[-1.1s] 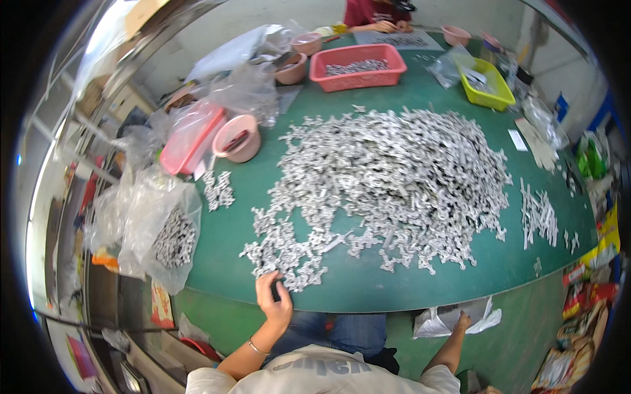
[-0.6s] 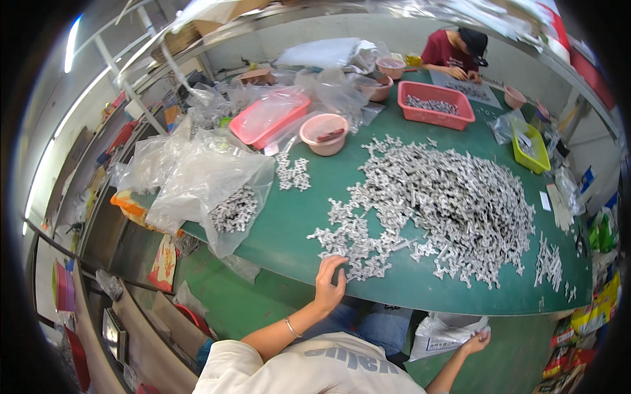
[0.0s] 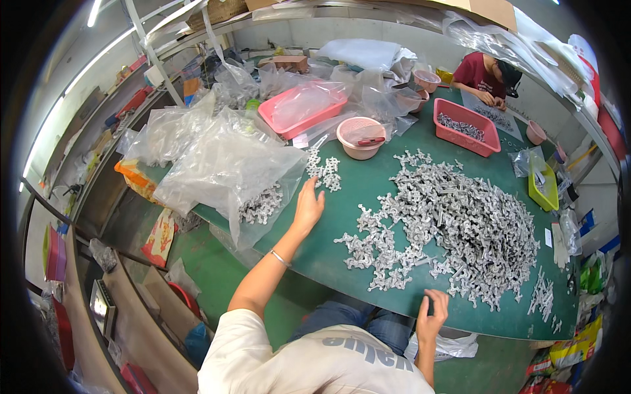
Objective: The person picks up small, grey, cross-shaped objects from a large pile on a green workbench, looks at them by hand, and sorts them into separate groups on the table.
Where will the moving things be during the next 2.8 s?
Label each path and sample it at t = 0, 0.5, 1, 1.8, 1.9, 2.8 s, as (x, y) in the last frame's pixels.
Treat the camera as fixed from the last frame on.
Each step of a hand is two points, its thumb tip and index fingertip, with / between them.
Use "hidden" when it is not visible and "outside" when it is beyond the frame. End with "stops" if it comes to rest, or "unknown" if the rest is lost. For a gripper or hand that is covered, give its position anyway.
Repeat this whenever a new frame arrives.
left hand: (320, 191)/(316, 176) (331, 183)/(333, 171) (316, 233)/(317, 220) (304, 309)/(306, 313) (302, 310)/(307, 313) (344, 298)/(330, 281)
right hand: (428, 299)/(428, 293) (421, 288)/(422, 284) (408, 285)/(406, 281) (370, 300)/(370, 293) (368, 296)/(365, 294) (397, 287)/(396, 282)

